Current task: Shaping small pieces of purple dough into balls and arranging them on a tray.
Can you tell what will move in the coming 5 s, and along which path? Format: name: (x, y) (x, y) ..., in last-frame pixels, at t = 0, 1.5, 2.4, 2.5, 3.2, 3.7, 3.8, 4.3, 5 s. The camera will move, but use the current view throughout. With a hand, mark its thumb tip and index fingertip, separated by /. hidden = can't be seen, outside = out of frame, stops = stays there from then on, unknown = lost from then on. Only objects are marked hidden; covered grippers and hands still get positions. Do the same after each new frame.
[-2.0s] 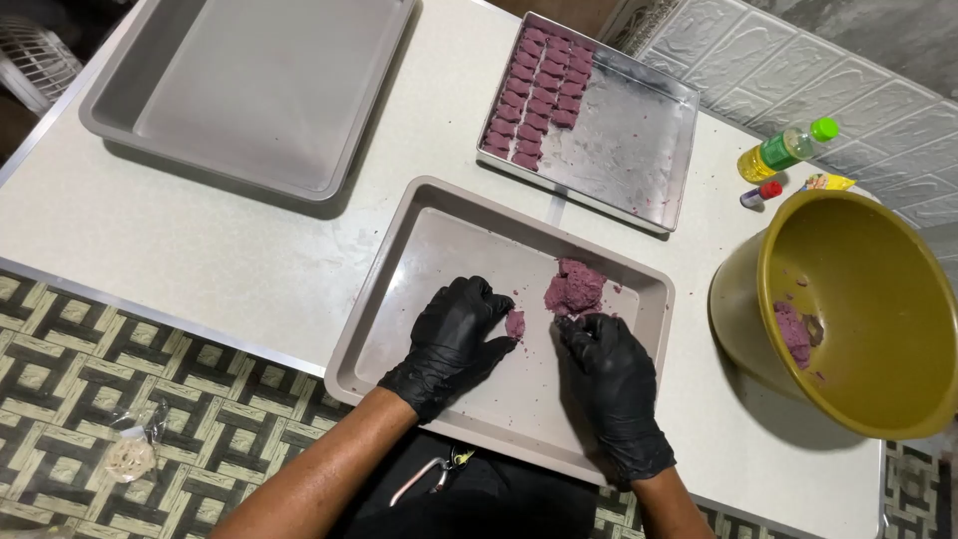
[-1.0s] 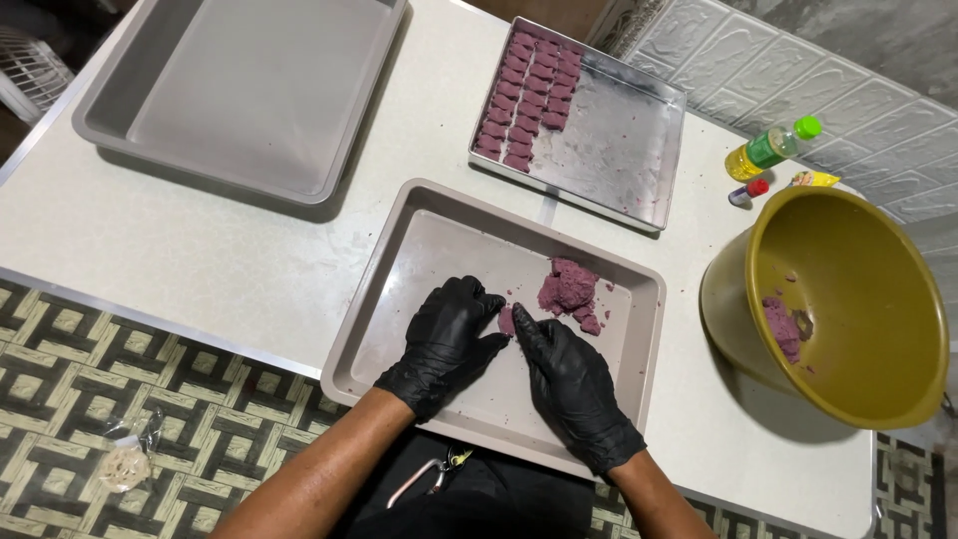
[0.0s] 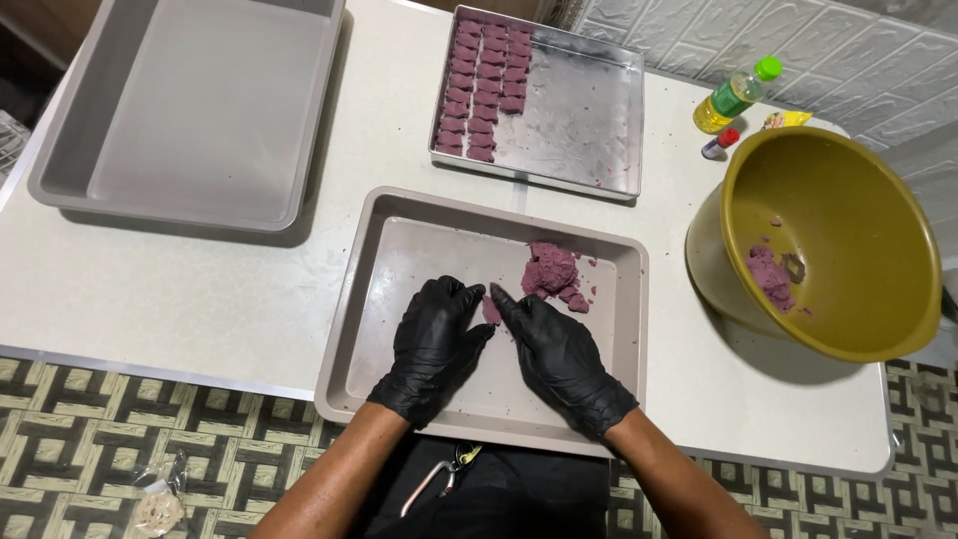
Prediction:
small shaped purple dough piece: (491, 310) (484, 313) (488, 314) (486, 312) (494, 323) (481, 325) (481, 323) stops
small metal dough cutter: (488, 311) hidden (485, 314) (483, 313) (480, 320) (478, 325) stops
left hand: (487, 334)/(481, 293) (488, 337)/(477, 282) (489, 336)/(479, 305) (488, 334)/(477, 308) (478, 339)/(491, 314) (492, 355)/(477, 320) (484, 349)/(477, 320) (481, 343)/(471, 316) (473, 346)/(467, 313)
right hand: (518, 330)/(506, 310) (506, 330)/(486, 300) (481, 298)/(485, 280) (482, 290)/(490, 281) (526, 327)/(505, 320) (505, 343)/(501, 337) (517, 340)/(513, 336) (522, 352)/(517, 359) (533, 364)/(526, 352)

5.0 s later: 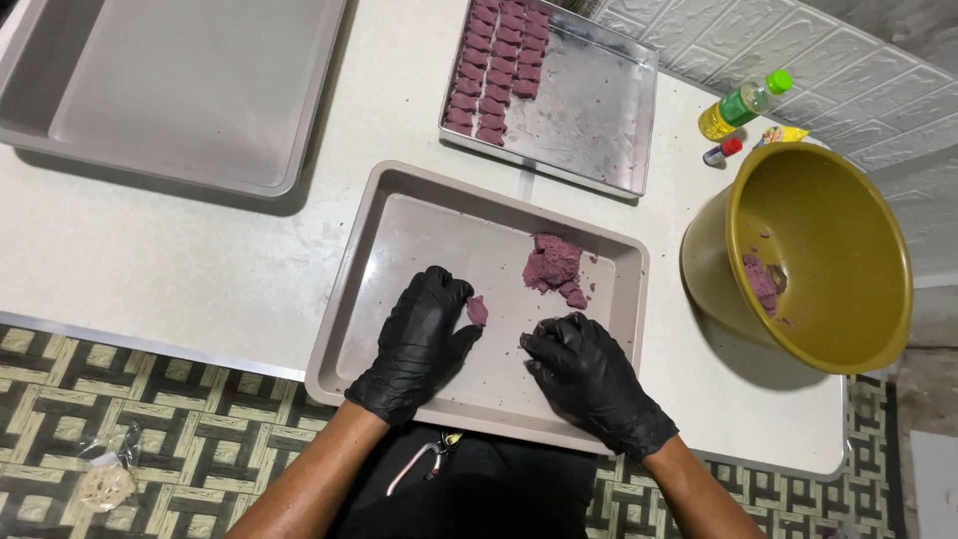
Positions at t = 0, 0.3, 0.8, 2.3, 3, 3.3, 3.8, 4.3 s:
left hand: (474, 334)/(470, 300) (476, 336)/(467, 298) (476, 333)/(468, 296) (474, 330)/(463, 274) (484, 340)/(470, 291) (483, 325)/(469, 302) (480, 314)/(474, 303) (486, 307)/(477, 315)
right hand: (533, 356)/(527, 343) (509, 329)/(512, 333) (482, 330)/(490, 292) (466, 350)/(469, 285) (495, 323)/(511, 266) (496, 343)/(509, 299) (488, 351)/(487, 307) (483, 352)/(487, 306)

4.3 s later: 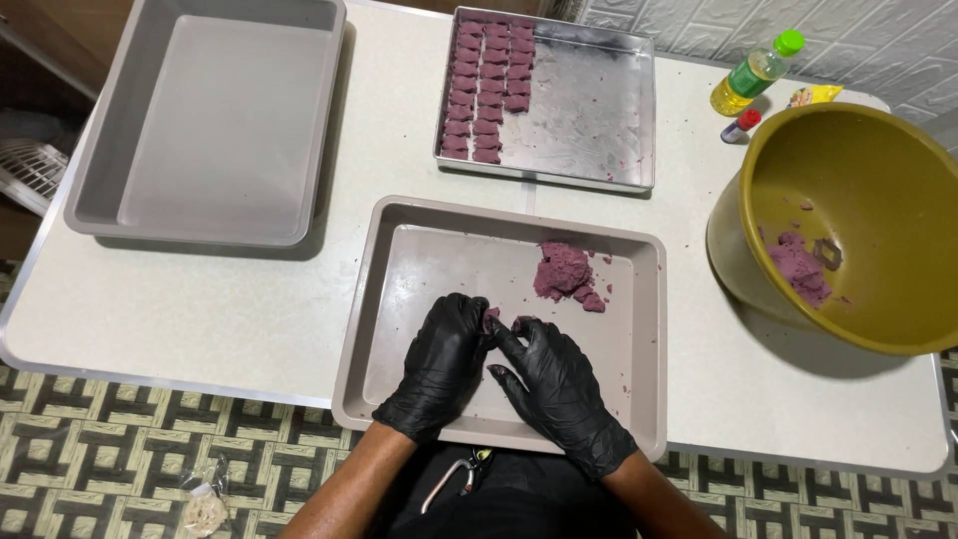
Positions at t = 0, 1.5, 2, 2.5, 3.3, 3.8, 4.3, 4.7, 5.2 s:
left hand: (489, 321)/(481, 331) (502, 340)/(493, 331) (499, 343)/(494, 315) (496, 344)/(491, 307) (491, 342)/(494, 305) stops

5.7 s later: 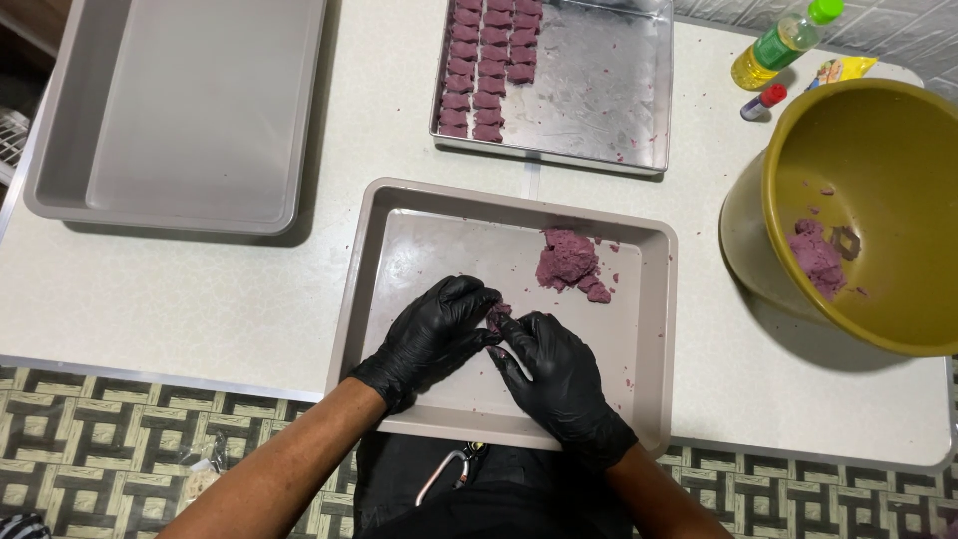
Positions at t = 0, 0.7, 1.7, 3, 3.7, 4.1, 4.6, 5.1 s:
small shaped purple dough piece: (498, 316) (498, 315) (496, 319) (491, 307) (491, 307) (487, 303) (484, 316) (540, 96)
small metal dough cutter: (497, 314) (498, 314) (494, 318) (442, 249) (425, 240) (425, 239) (431, 242) (439, 242)
left hand: (493, 335)/(502, 296) (492, 334)/(500, 297) (494, 333)/(503, 297) (453, 259)/(439, 239) (438, 250)/(421, 238) (436, 247)/(416, 237) (440, 251)/(422, 238) (449, 250)/(435, 240)
right hand: (501, 350)/(499, 325) (503, 347)/(499, 322) (501, 349)/(501, 320) (519, 318)/(524, 296) (527, 283)/(524, 262) (488, 307)/(484, 275) (473, 326)/(461, 278) (541, 92)/(542, 79)

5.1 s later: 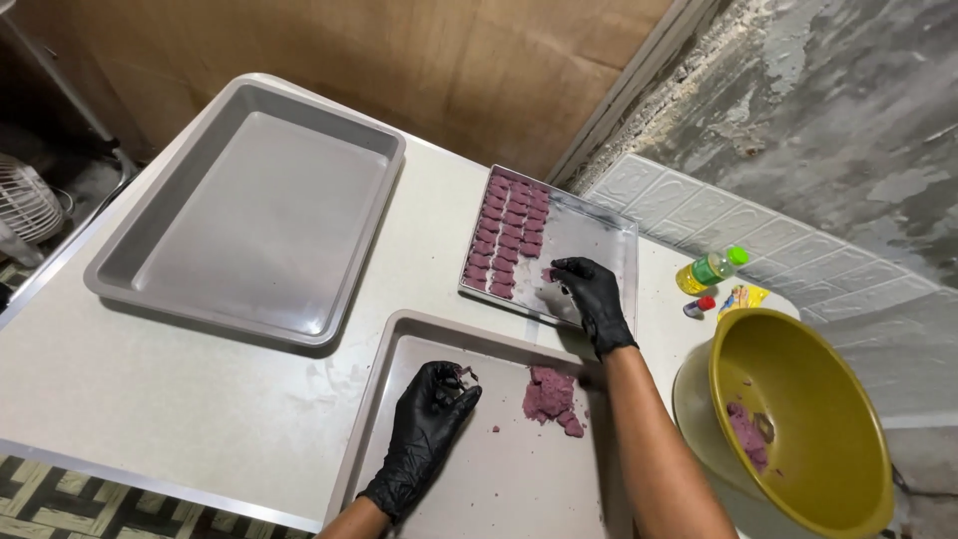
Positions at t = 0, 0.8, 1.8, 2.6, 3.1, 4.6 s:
small shaped purple dough piece: (549, 274) (528, 262) stops
small metal dough cutter: (467, 380) (470, 382) (525, 457) (526, 492) (510, 487) (495, 464)
left hand: (476, 389)/(462, 378) (480, 394)/(467, 380) (529, 467)/(526, 449) (526, 499)/(519, 453) (512, 491)/(496, 462) (481, 466)/(493, 444)
right hand: (552, 273)/(553, 263) (541, 253)/(545, 246) (525, 457)/(527, 437) (526, 494)/(528, 475) (542, 491)/(538, 491) (502, 502)/(501, 450)

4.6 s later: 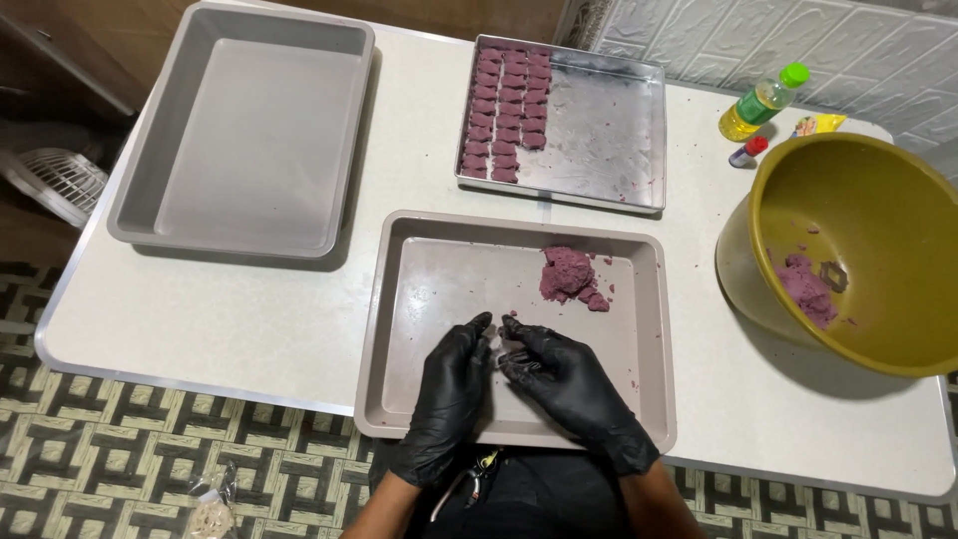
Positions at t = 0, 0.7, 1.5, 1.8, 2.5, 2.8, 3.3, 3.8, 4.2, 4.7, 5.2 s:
small metal dough cutter: (495, 338) (488, 325) (513, 343) (482, 351) (438, 301) stops
small purple dough scrap: (597, 302) (597, 302) (597, 302) (592, 306) (578, 314) (535, 321) (504, 348) (589, 327) (584, 319) (537, 332) (570, 314)
left hand: (481, 342)/(494, 321) (483, 339)/(476, 312) (515, 363)/(506, 336) (490, 348)/(482, 350) (441, 296)/(433, 285) (443, 295)/(439, 286) (443, 295)/(442, 287) (450, 294)/(443, 285) (445, 296)/(438, 287) stops
right hand: (502, 370)/(501, 325) (533, 335)/(533, 322) (520, 329)/(518, 338) (595, 296)/(588, 297) (574, 321)/(578, 306) (537, 353)/(530, 316) (500, 348)/(499, 359) (590, 333)/(592, 332) (566, 347)/(585, 321) (538, 347)/(527, 332) (560, 355)/(553, 323)

